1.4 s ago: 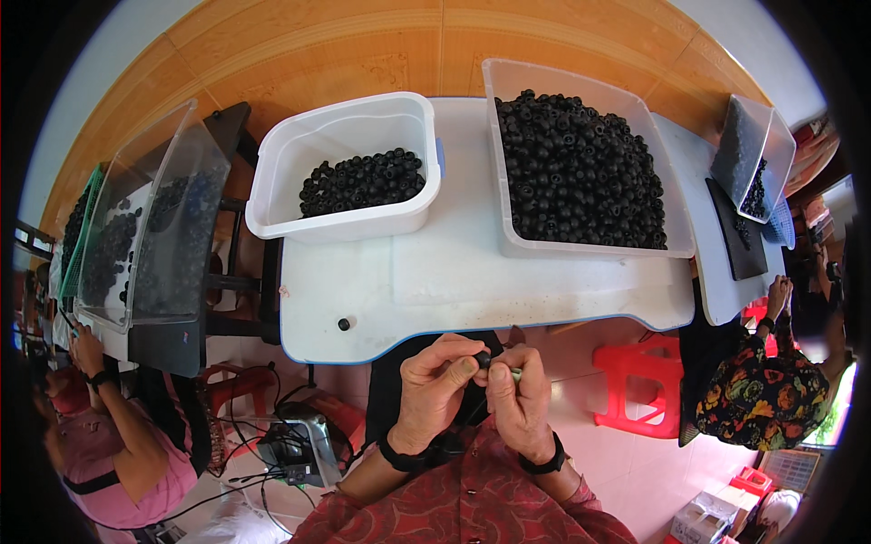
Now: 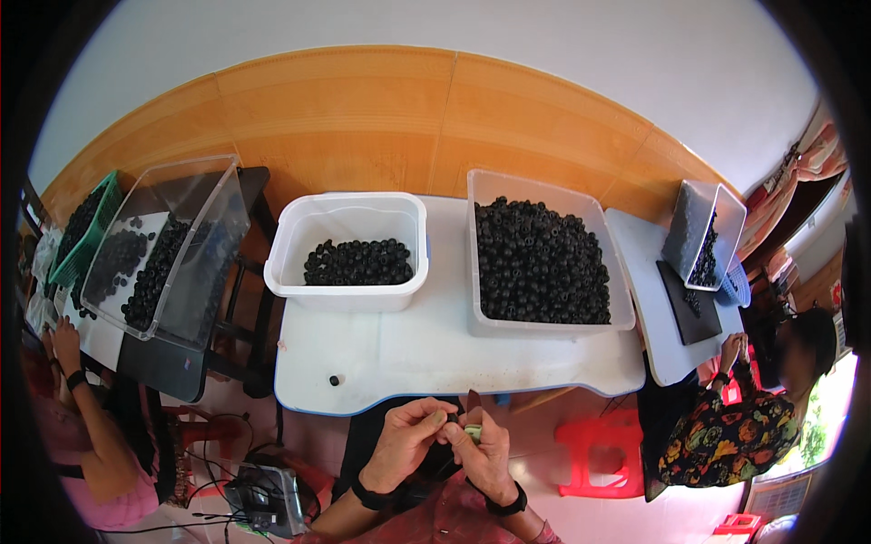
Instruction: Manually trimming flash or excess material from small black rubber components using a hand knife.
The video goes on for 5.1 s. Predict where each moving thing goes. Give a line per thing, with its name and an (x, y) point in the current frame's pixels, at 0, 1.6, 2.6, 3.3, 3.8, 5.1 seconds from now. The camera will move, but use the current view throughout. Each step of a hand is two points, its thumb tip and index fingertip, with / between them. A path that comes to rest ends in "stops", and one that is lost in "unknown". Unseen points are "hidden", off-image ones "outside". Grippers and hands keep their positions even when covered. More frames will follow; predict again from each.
small knife with pale green handle: (474, 422) (496, 405) (490, 408) (511, 405) (514, 407) (490, 420)
small black rubber component: hidden hidden hidden (474, 390) (481, 406) (476, 412)
left hand: (440, 414)/(452, 409) (495, 292)/(492, 295) (499, 292)/(509, 283) (461, 384)/(471, 376) (473, 403)/(482, 395) (465, 405)/(475, 402)
right hand: (450, 427)/(457, 429) (476, 409)/(477, 412) (469, 411)/(473, 413) (489, 407)/(488, 406) (491, 411)/(489, 410) (474, 427)/(483, 420)

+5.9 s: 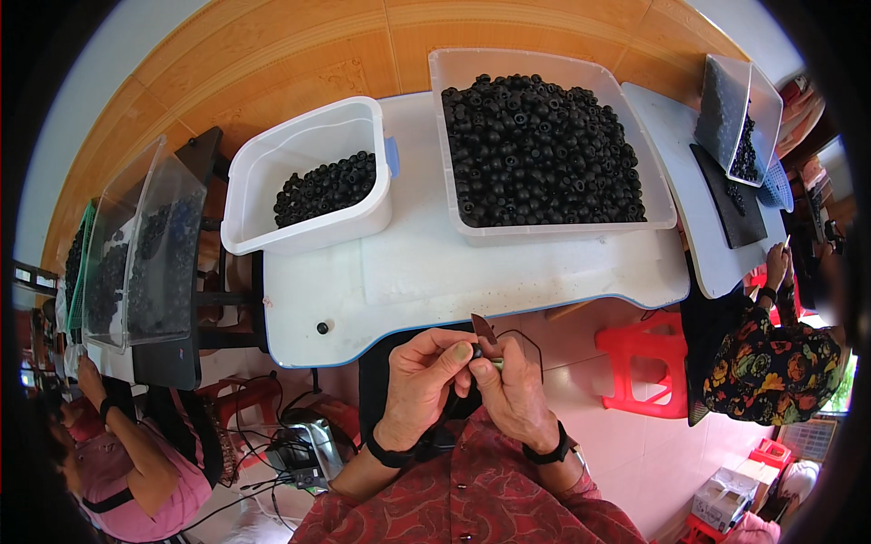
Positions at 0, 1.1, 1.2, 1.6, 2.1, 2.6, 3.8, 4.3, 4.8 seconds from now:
small knife with pale green handle: (493, 352) (484, 350) (491, 354) (517, 354) (517, 353) (512, 352) (505, 346) (487, 357) (480, 359)
small black rubber component: (475, 350) (470, 348) (473, 347) (475, 353) (470, 358) (473, 355) (461, 356) (459, 350) (456, 351)
left hand: (461, 348)/(472, 339) (458, 346)/(466, 336) (456, 346)/(468, 337) (460, 351)/(474, 338) (451, 346)/(472, 344) (457, 350)/(472, 342) (447, 346)/(467, 346) (441, 344)/(459, 335) (439, 347)/(456, 336)

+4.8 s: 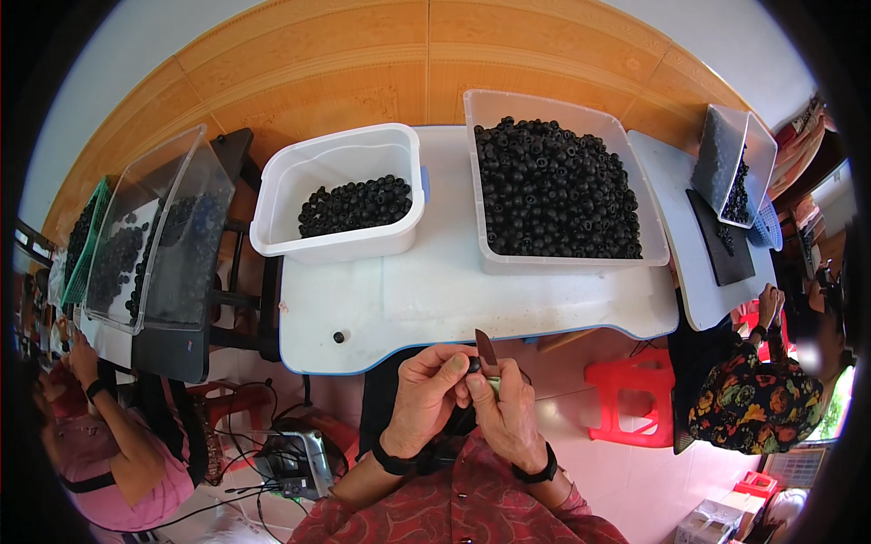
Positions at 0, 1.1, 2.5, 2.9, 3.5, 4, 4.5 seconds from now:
small knife with pale green handle: (491, 373) (480, 369) (517, 358) (529, 354) stops
small black rubber component: (472, 363) (470, 362) (385, 251) hidden hidden hidden hidden
small black rubber component: hidden hidden hidden hidden hidden (519, 282) (485, 338)
left hand: (458, 359)/(473, 350) (460, 358)/(469, 348) (379, 251)/(383, 235) (508, 219)/(507, 202) (553, 237)/(548, 230) (511, 274)/(524, 259) (468, 331)/(486, 325)
right hand: (473, 376)/(483, 374) (466, 373)/(476, 378) (494, 361)/(494, 364) (508, 357)/(508, 359) (514, 355)/(514, 358) (511, 356)/(511, 357) (506, 357)/(505, 358)

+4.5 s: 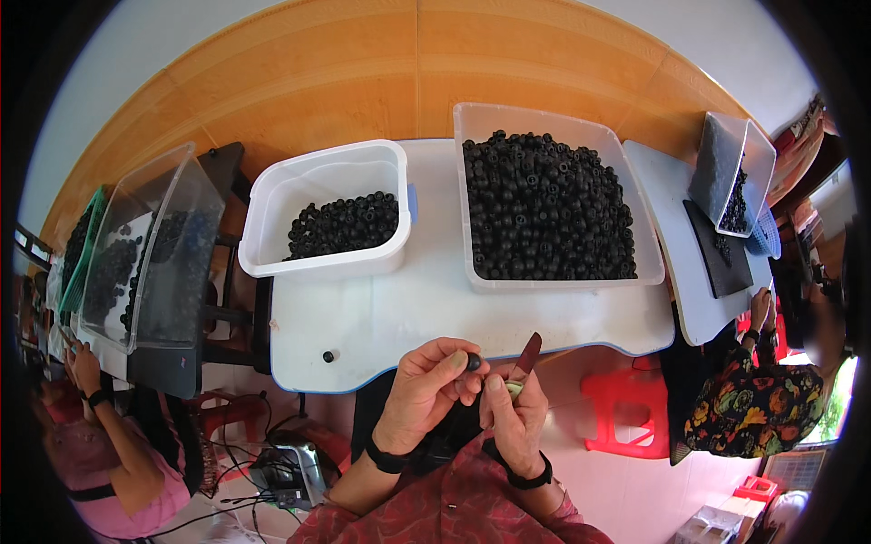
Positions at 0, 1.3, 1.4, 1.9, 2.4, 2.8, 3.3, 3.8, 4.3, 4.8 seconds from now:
small knife with pale green handle: (517, 378) (494, 379) (494, 380) (490, 378) (485, 377) (516, 381) (515, 381) (513, 382) (496, 384) (488, 384)
small black rubber component: (472, 362) (478, 374) (478, 373) (477, 374) (472, 371) (479, 377) (473, 378) stops
left hand: (456, 355)/(474, 348) (465, 368)/(480, 359) (466, 369)/(480, 360) (466, 370)/(478, 360) (457, 364)/(473, 357) (462, 368)/(481, 364) (458, 365)/(480, 366) (455, 369)/(479, 371) (456, 370)/(475, 367) (456, 370)/(471, 364)
right hand: (494, 380)/(494, 380) (477, 384)/(483, 383) (476, 384)/(482, 383) (471, 383)/(482, 383) (467, 384)/(474, 382) (489, 383)/(490, 383) (489, 386)/(487, 383) (486, 387)/(486, 385) (473, 389)/(483, 384) unknown

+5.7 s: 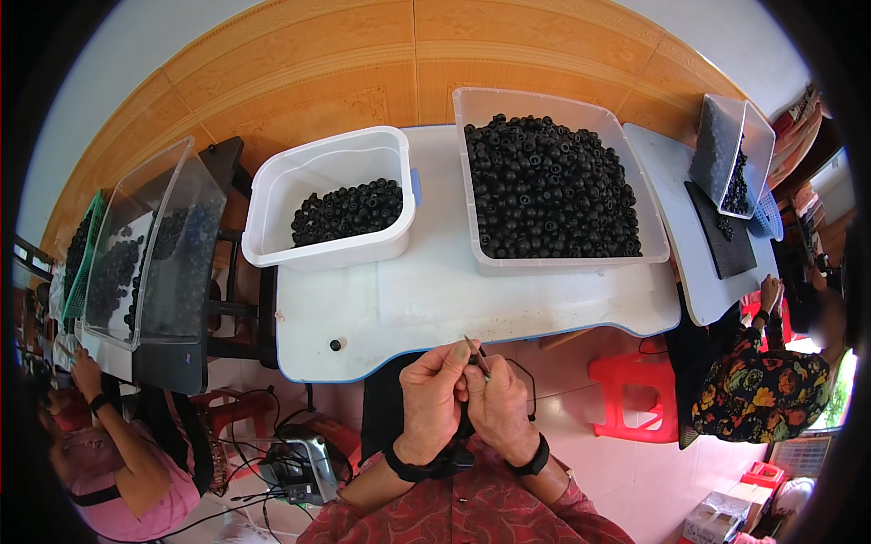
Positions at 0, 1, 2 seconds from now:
small knife with pale green handle: (483, 367) (525, 373) (521, 360)
small black rubber component: (472, 358) (485, 374) (489, 350)
left hand: (458, 348)/(473, 343) (469, 363)/(489, 359) (475, 340)/(496, 335)
right hand: (467, 368)/(480, 366) (498, 376)/(496, 378) (500, 362)/(500, 357)

